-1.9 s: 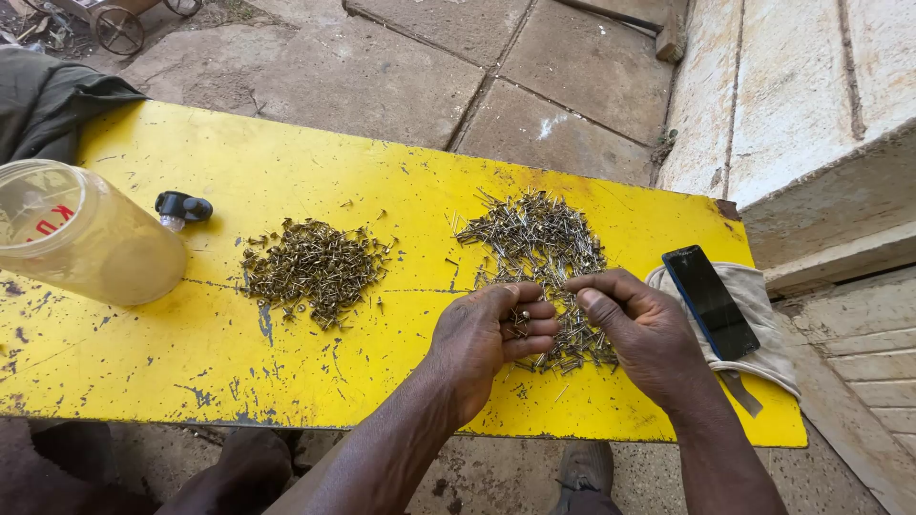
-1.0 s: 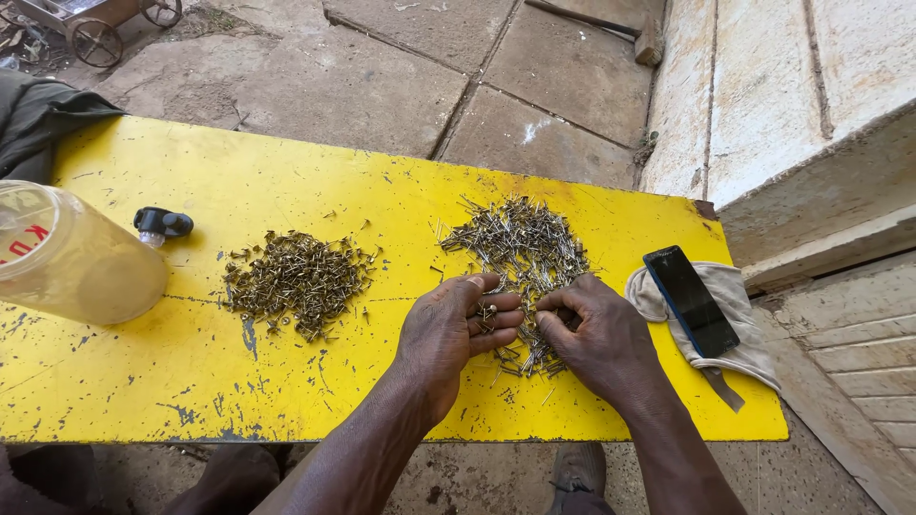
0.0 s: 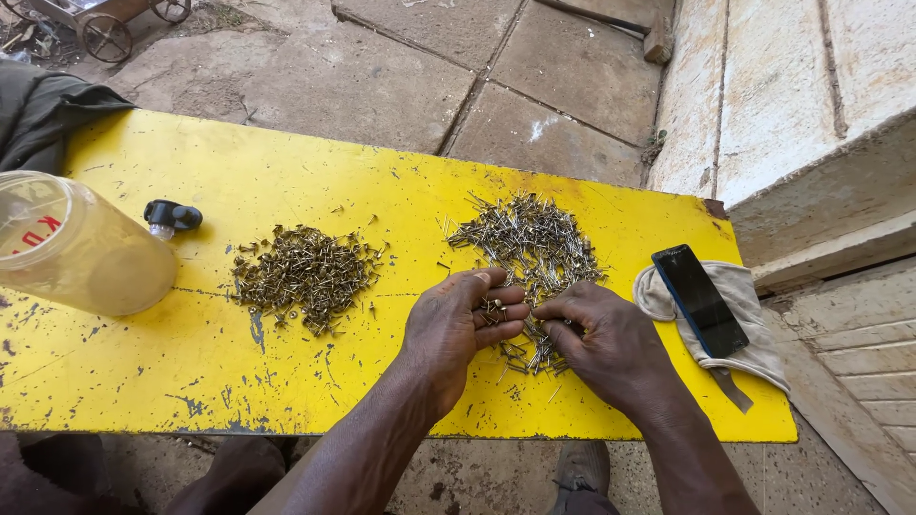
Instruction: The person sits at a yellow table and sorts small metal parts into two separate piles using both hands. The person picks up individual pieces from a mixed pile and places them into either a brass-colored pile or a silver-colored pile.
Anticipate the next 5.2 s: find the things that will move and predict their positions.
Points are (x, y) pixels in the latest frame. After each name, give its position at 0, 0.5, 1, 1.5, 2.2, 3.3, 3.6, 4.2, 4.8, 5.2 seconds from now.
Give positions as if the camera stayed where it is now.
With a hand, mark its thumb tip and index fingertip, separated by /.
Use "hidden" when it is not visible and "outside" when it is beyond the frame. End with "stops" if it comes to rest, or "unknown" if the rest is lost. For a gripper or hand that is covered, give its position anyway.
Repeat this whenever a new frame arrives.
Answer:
handful of small brass rivets: (491, 312) (487, 311) (504, 326) (480, 303) (473, 299) (472, 305) (472, 304) (481, 311) (471, 300) (461, 293)
left hand: (485, 279)/(502, 277) (485, 283)/(500, 274) (504, 298)/(521, 291) (473, 274)/(492, 269) (471, 271)/(486, 263) (469, 276)/(486, 268) (469, 278)/(485, 267) (479, 283)/(496, 275) (465, 271)/(483, 264) (455, 265)/(472, 257)
right hand: (545, 320)/(531, 310) (545, 317)/(532, 316) (563, 307)/(552, 297) (559, 295)/(547, 288) (550, 292)/(539, 290) (529, 290)/(525, 287) (539, 287)/(534, 282) (527, 283)/(520, 281) (535, 286)/(523, 287) (525, 297)/(521, 293)

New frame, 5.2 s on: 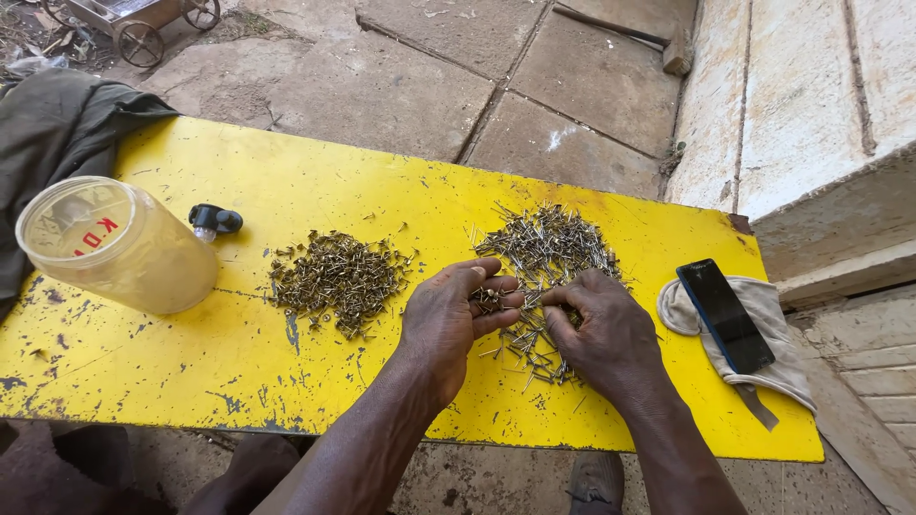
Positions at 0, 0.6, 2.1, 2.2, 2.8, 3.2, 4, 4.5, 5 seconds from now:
handful of small brass rivets: (485, 300) (510, 322) (507, 321) (508, 322) (516, 332) (513, 331) (517, 331) (509, 326) (505, 321)
left hand: (481, 272)/(497, 265) (508, 292)/(524, 289) (506, 294)/(519, 285) (507, 295)/(520, 285) (517, 312)/(534, 300) (510, 312)/(529, 296) (516, 311)/(531, 299) (505, 306)/(526, 296) (502, 307)/(518, 292)
right hand: (548, 306)/(543, 302) (558, 283)/(545, 283) (595, 288)/(584, 286) (593, 288)/(583, 288) (574, 274)/(568, 264) (548, 280)/(551, 265) (586, 282)/(576, 273) (600, 269)/(593, 261) (560, 289)/(554, 277)

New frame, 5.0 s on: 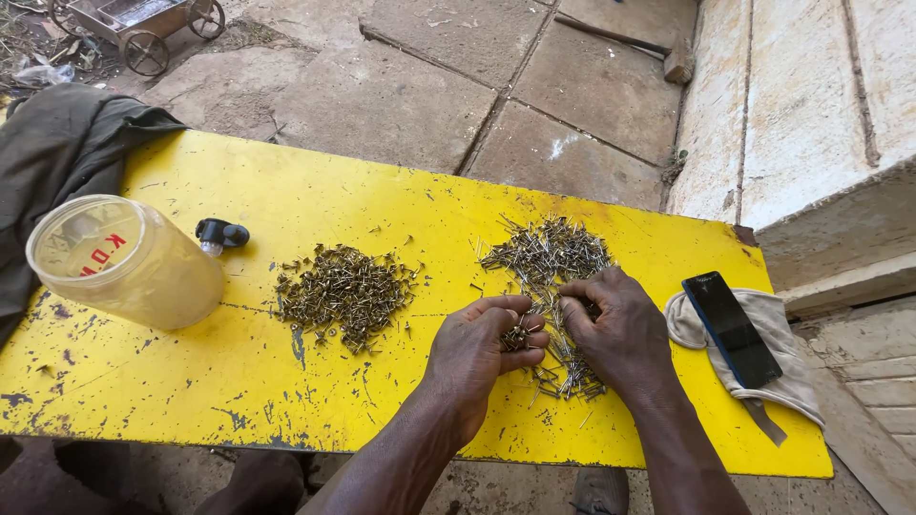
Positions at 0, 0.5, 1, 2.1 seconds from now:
left hand: (511, 323)/(527, 307) (512, 320)/(531, 305) (515, 310)/(539, 308) (343, 250)/(374, 222)
right hand: (568, 303)/(561, 290) (586, 291)/(579, 288) (562, 300)/(557, 294) (572, 304)/(569, 299)

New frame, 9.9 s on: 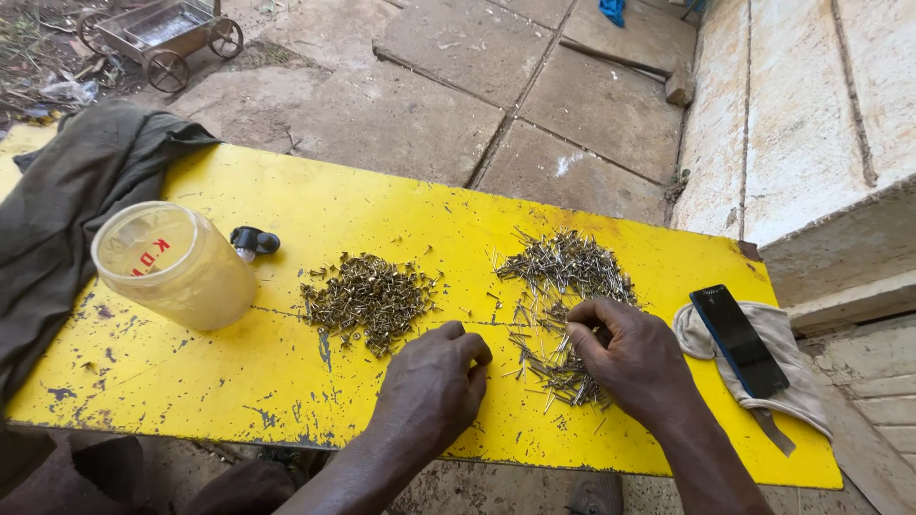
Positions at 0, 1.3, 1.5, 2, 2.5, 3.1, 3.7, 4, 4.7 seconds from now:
left hand: (483, 366)/(484, 366) (452, 333)/(484, 298) (448, 322)/(458, 312) (474, 329)/(469, 328) (430, 302)/(438, 299) (507, 347)/(507, 340) (507, 352)/(510, 343) stops
right hand: (574, 331)/(570, 328) (593, 294)/(588, 282) (586, 301)/(577, 294) (549, 322)/(541, 318) (500, 304)/(492, 304) (576, 307)/(569, 284) (575, 305)/(564, 298) stops

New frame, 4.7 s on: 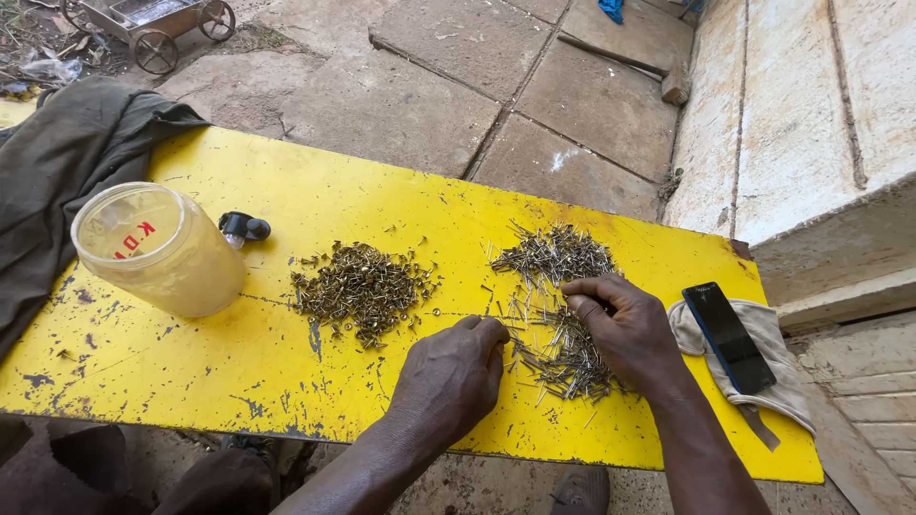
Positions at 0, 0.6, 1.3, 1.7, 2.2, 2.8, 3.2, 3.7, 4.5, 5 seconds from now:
left hand: (499, 345)/(504, 339) (502, 345)/(505, 344) (505, 347)/(498, 355) (506, 346)/(495, 359) (506, 345)/(496, 357) (499, 341)/(501, 324) (498, 343)/(494, 337) (491, 340)/(494, 315) (487, 345)/(494, 340) (494, 342)/(493, 313)
right hand: (572, 299)/(562, 287) (581, 298)/(570, 287) (575, 310)/(569, 294) (563, 300)/(554, 293) (525, 294)/(517, 288) (553, 309)/(549, 305) (537, 309)/(533, 305) (533, 278)/(528, 271) (477, 280)/(477, 276) (582, 309)/(574, 299)

